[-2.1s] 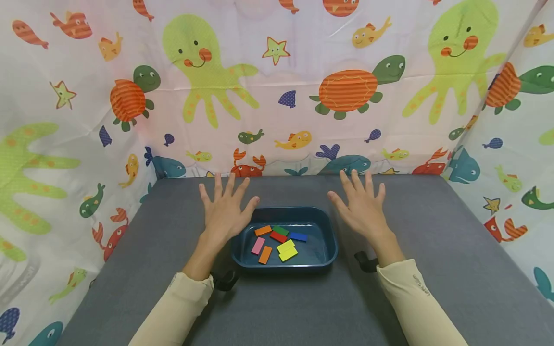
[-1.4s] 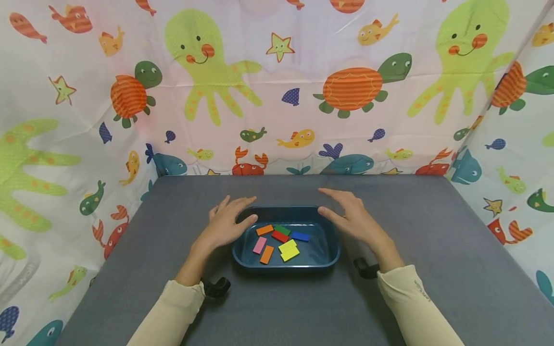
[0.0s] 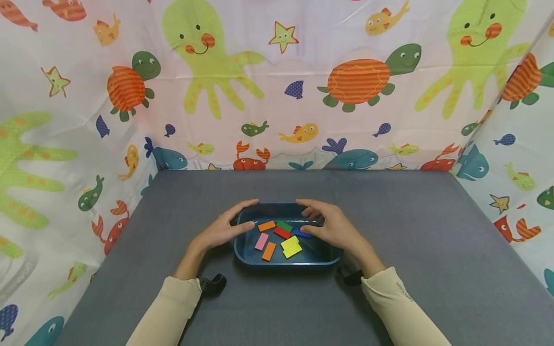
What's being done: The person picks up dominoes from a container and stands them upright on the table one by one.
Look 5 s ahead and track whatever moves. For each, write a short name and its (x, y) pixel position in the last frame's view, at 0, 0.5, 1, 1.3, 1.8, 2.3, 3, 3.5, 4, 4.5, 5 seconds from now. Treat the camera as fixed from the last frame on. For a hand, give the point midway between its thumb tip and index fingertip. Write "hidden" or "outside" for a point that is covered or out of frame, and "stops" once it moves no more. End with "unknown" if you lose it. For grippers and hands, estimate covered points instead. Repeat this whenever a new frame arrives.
blue domino: (301, 233) (301, 233) (301, 233) (301, 233) (301, 233) (301, 233) (301, 233) (292, 237) (292, 238) (291, 238) (290, 229)
right hand: (299, 215) (296, 218) (291, 224) (289, 224) (289, 226) (292, 230) (294, 233) (294, 237) (291, 237) (290, 236) (288, 229)

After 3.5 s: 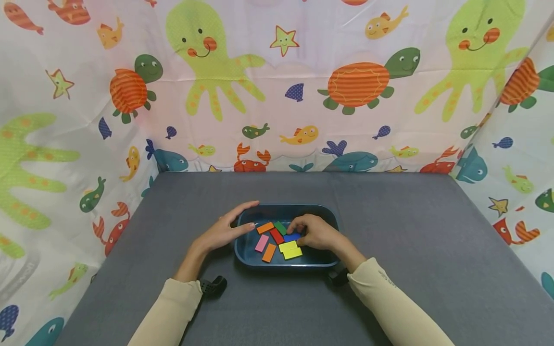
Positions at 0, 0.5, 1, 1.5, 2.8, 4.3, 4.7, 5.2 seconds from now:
blue domino: (292, 237) (292, 239) (291, 239) (290, 229) (348, 205) (356, 216) stops
right hand: (295, 238) (291, 239) (290, 237) (289, 230) (348, 207) (356, 217) (359, 204) (343, 196)

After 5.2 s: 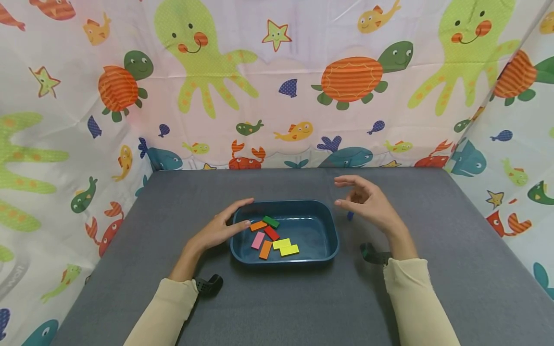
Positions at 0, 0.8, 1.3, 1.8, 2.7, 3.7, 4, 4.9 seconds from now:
yellow domino: (281, 243) (281, 243) (281, 243) (282, 237) (288, 231) stops
right hand: (337, 192) (285, 224) (277, 236) (282, 233) (284, 232) (283, 234) (286, 234) (285, 241)

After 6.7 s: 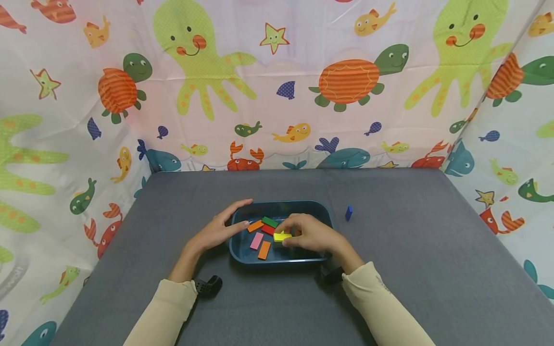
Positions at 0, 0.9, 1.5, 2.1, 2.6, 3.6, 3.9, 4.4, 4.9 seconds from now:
yellow domino: (282, 236) (318, 202) (356, 190) (356, 209) (356, 212) stops
right hand: (281, 238) (319, 204) (356, 194) (356, 211) (356, 214) (357, 212) (364, 201) (351, 191) (330, 199)

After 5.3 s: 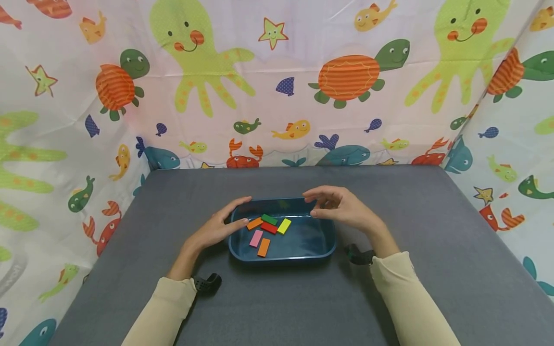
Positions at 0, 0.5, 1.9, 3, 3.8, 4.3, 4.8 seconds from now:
right hand: (309, 204) (293, 204) (283, 221) (285, 230) (279, 233) (280, 236) (281, 239)

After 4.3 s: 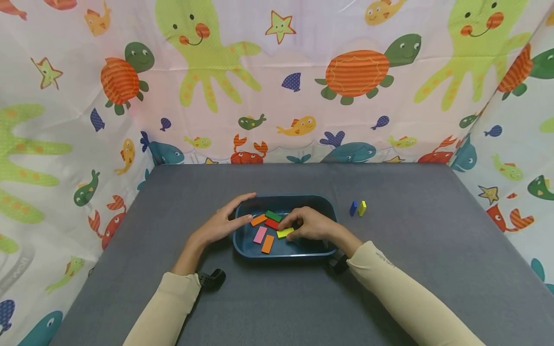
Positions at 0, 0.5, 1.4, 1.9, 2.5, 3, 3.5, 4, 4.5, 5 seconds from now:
yellow domino: (286, 233) (287, 233) (285, 232) (294, 213) (333, 195) (376, 186) (372, 205) stops
right hand: (284, 233) (286, 236) (284, 233) (294, 215) (334, 196) (375, 189) (373, 207) (370, 209) (371, 210) (371, 204)

